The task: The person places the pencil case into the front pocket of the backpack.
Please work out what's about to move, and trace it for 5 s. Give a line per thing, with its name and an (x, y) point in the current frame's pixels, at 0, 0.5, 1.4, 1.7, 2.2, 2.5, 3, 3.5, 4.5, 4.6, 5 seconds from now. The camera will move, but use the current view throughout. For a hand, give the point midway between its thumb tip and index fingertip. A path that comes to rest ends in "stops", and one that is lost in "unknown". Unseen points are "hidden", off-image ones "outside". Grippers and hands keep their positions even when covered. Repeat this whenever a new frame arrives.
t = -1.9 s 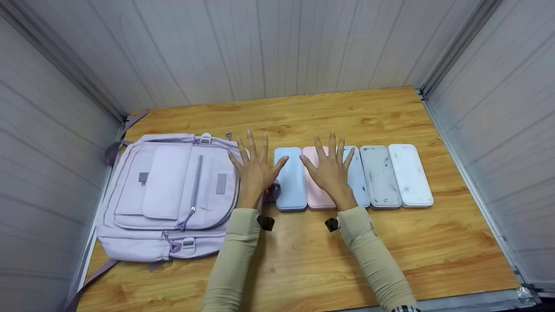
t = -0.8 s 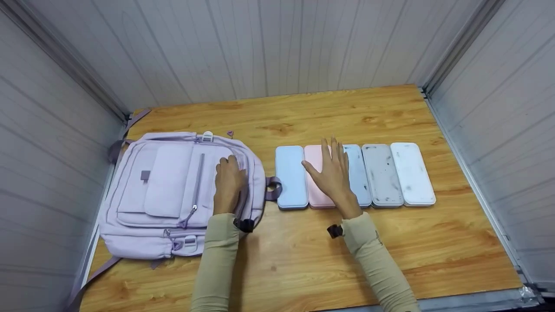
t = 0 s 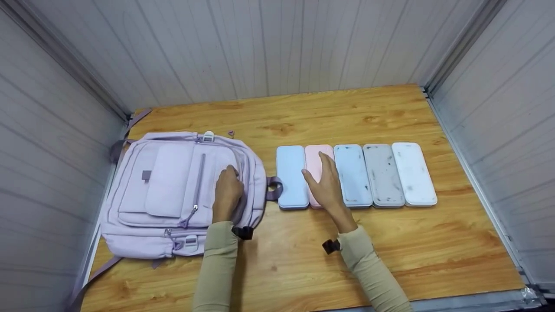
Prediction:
left hand: (233, 176) (231, 174) (210, 161) (203, 158) (198, 156) (195, 155) stops
right hand: (309, 159) (307, 168) (297, 184) (293, 189) (289, 193) (286, 192) (281, 189) (281, 189) (294, 182) stops

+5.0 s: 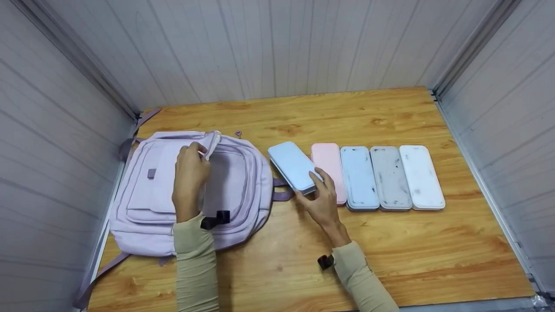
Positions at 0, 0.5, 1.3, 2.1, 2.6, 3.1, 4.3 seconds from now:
plain light blue pencil case: (295, 168) (284, 166) (257, 177) (240, 178) (232, 174) (228, 171) (219, 169)
right hand: (301, 180) (292, 180) (269, 189) (254, 189) (252, 180) (243, 175) (232, 173)

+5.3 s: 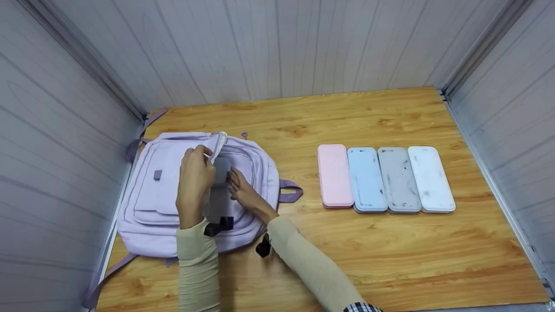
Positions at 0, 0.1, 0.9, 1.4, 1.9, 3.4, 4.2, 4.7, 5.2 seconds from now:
left hand: (207, 156) (206, 156) (198, 154) stops
right hand: (229, 179) (228, 180) (232, 173) (258, 167) (292, 165) (331, 188) (325, 191) (326, 190) (330, 191)

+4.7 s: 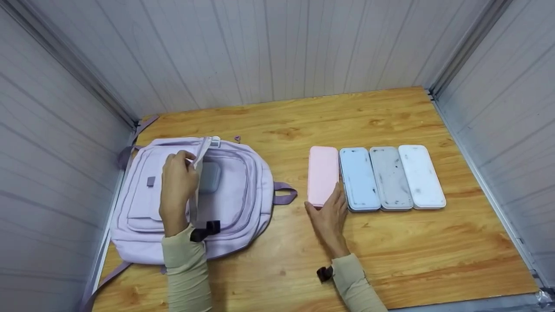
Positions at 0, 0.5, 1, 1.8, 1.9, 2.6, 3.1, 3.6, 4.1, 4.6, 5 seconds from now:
pink pencil case: (323, 176) (323, 175) (327, 170) (306, 166) (302, 167) (269, 183) (243, 206) (231, 215) (226, 212) (220, 211) (215, 210)
right hand: (320, 191) (324, 192) (329, 187) (314, 185) (311, 185) (284, 197) (264, 217) (251, 222) (245, 214) (233, 213) (224, 212)

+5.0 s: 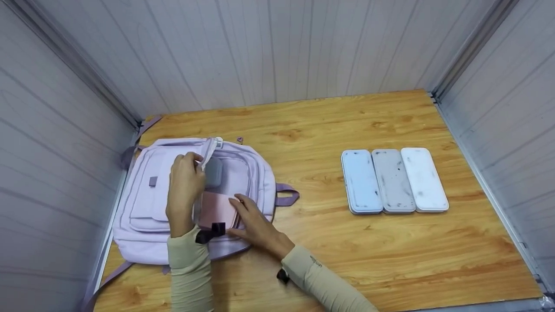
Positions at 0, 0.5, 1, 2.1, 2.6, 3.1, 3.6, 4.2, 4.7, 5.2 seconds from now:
pink pencil case: (218, 211) (213, 209) (207, 207) stops
right hand: (226, 213) (216, 210) (213, 209) (217, 204) (246, 195) (281, 191) (314, 189) (350, 195) (359, 198) (357, 198)

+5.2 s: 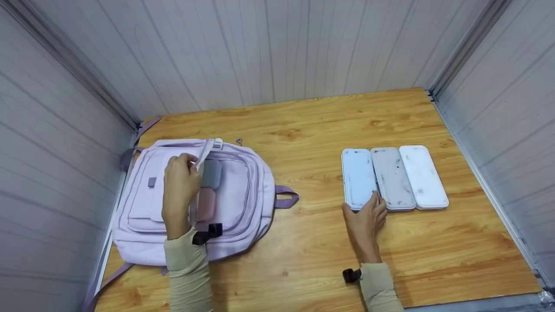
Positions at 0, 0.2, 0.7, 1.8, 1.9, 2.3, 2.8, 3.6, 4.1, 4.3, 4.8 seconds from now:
smudged light blue pencil case: (360, 179) (359, 179) (357, 179) (326, 160) (318, 161) (290, 163) (262, 172) (235, 175) (235, 172) (233, 171) (227, 173)
left hand: (191, 162) (191, 161) (192, 162) (193, 162) (194, 163) (194, 163) (197, 162) (200, 162) stops
right hand: (357, 196) (358, 196) (360, 195) (335, 179) (329, 178) (305, 179) (279, 183) (253, 179) (254, 173) (250, 172) (246, 168)

